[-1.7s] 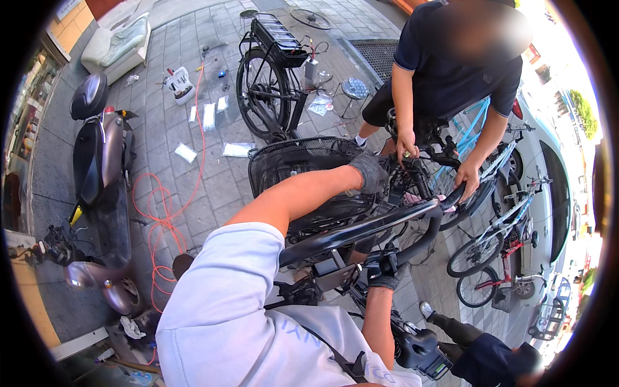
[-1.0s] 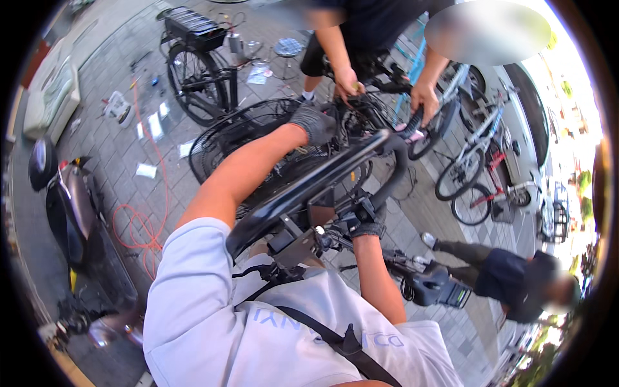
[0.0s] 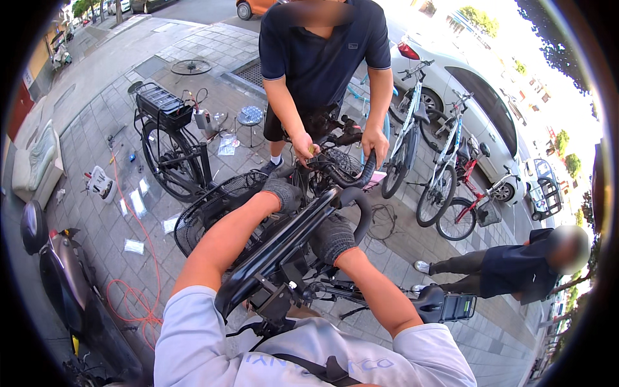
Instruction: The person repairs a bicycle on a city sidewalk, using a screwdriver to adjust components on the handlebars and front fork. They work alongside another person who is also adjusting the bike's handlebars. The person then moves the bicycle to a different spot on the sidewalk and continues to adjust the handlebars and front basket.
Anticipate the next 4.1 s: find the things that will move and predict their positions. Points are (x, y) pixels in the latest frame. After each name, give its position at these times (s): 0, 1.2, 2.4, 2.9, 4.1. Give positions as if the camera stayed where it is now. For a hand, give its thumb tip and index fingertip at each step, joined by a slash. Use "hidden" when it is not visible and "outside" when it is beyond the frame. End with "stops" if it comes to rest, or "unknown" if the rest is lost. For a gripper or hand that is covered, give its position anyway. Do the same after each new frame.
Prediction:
black electric bicycle with mesh front basket: (295, 271) (294, 281) (302, 276) (303, 279) (301, 284)
right hand: (315, 234)/(315, 227) (316, 235)/(317, 227) (316, 219)/(320, 214) (353, 233)/(358, 223) (368, 235)/(354, 235)

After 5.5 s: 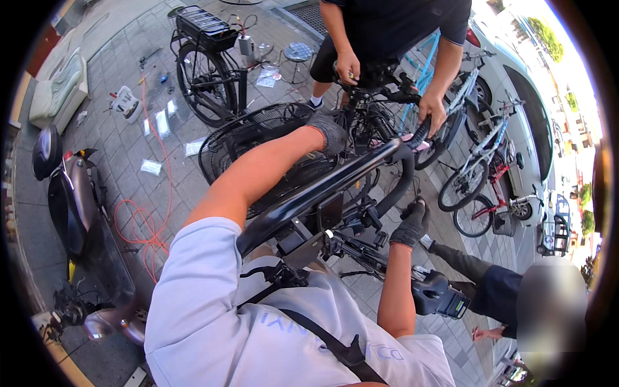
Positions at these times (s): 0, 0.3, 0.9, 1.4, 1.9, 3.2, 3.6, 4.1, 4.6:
left hand: (337, 148)/(337, 142) (333, 137)/(336, 133) (347, 126)/(344, 120) (348, 121)/(342, 118) (360, 135)/(355, 133) (361, 138)/(359, 136) (363, 137)/(362, 134) (377, 130)/(376, 135) (346, 96)/(349, 102)
right hand: (417, 200)/(412, 197) (364, 172)/(367, 166) (344, 151)/(348, 149) (342, 138)/(345, 138) (348, 143)/(348, 137) (351, 127)/(357, 135) (356, 128)/(360, 136) (363, 134)/(366, 139) (351, 158)/(355, 160)

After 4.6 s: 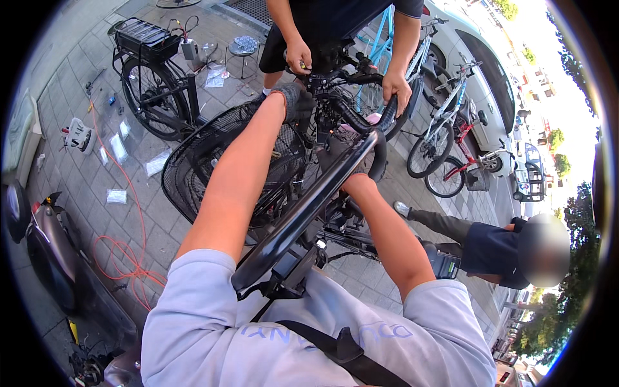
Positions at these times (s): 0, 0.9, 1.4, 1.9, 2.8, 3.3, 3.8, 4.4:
black electric bicycle with mesh front basket: (314, 227) (314, 227) (307, 237) (309, 260) (306, 278) (308, 283) (314, 297) (304, 273)
left hand: (303, 86)/(307, 92) (303, 143)/(305, 139) (259, 287)/(250, 245) (232, 270)/(223, 246) (221, 287)/(214, 267) (225, 288)/(211, 264) (232, 296)/(208, 269) (202, 293)/(177, 275)
right hand: (319, 151)/(323, 151) (361, 107)/(353, 110) (352, 114)/(348, 121) (348, 122)/(344, 126) (343, 130)/(337, 128) (362, 129)/(355, 119) (390, 207)/(393, 194) (384, 184)/(381, 172)

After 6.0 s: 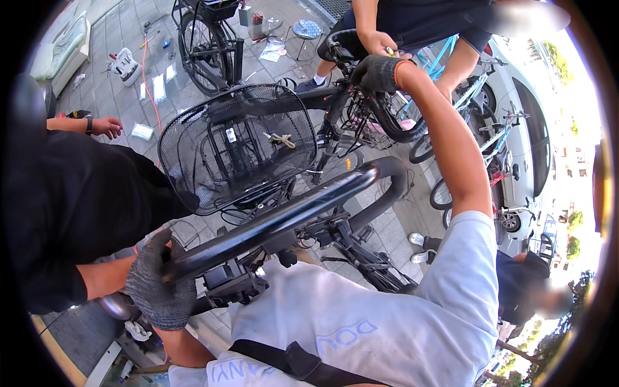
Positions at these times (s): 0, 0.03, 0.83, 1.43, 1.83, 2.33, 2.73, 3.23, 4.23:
black electric bicycle with mesh front basket: (305, 234) (302, 235) (313, 247) (289, 232) (290, 230) (291, 220) (289, 219) (288, 218) (300, 229)
left hand: (180, 258)/(166, 236) (179, 257)/(167, 236) (168, 243)/(164, 243) (176, 252)/(172, 257) (177, 251)/(172, 253) (179, 246)/(174, 243) (182, 249)/(176, 243) (184, 257)/(177, 245) (190, 272)/(171, 254)
right hand: (370, 87)/(356, 85) (368, 91)/(353, 90) (343, 129)/(341, 101) (339, 134)/(338, 109) (338, 131)/(334, 111) (334, 137)/(338, 106) (334, 135)/(338, 113) (329, 136)/(339, 109) (407, 117)/(392, 112)

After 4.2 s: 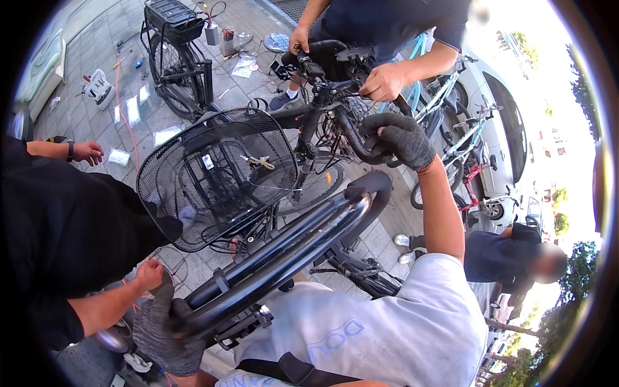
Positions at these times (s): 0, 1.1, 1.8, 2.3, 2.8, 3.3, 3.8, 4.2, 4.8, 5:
black electric bicycle with mesh front basket: (288, 253) (303, 265) (308, 259) (305, 263) (290, 278) (288, 287) (288, 281) (280, 285) (265, 254) (263, 253)
left hand: (188, 309)/(166, 292) (177, 304)/(168, 287) (165, 294)/(161, 283) (169, 296)/(156, 282) (167, 304)/(159, 290) (153, 308)/(149, 298) (141, 315)/(136, 304) (132, 317)/(126, 307) (140, 320)/(127, 309) (136, 317)/(124, 305)
right hand: (381, 131)/(366, 126) (384, 153)/(377, 156) (379, 152)/(363, 160) (376, 151)/(360, 158) (375, 155)/(358, 161) (366, 172)/(351, 178) (359, 183)/(344, 185) (349, 181)/(337, 185) (394, 231)/(391, 223) (395, 276)/(395, 273)

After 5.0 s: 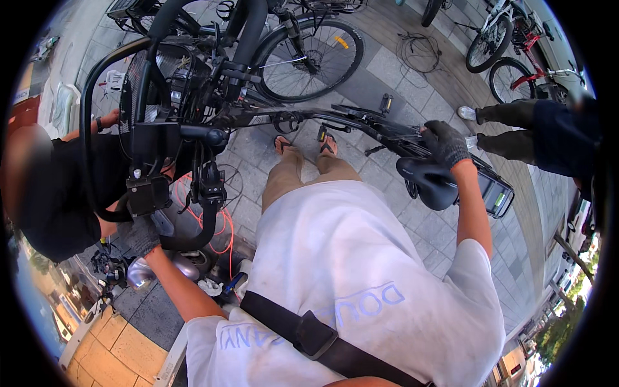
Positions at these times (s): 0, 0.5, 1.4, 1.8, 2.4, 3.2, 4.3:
black electric bicycle with mesh front basket: (253, 120) (249, 128) (307, 140) (352, 163) (437, 179) (487, 176) (519, 208)
left hand: (133, 201)/(129, 196) (145, 211)/(148, 209) (179, 219)/(184, 217) (200, 242)/(206, 235) (275, 248)/(270, 242) (394, 258)/(381, 253) (505, 249)/(498, 249)
right hand: (424, 127)/(429, 126) (448, 150)/(461, 143) (473, 150)/(482, 144) (481, 158)/(490, 151) (505, 165)/(513, 160) (527, 178)/(530, 173) (544, 195)/(547, 193)

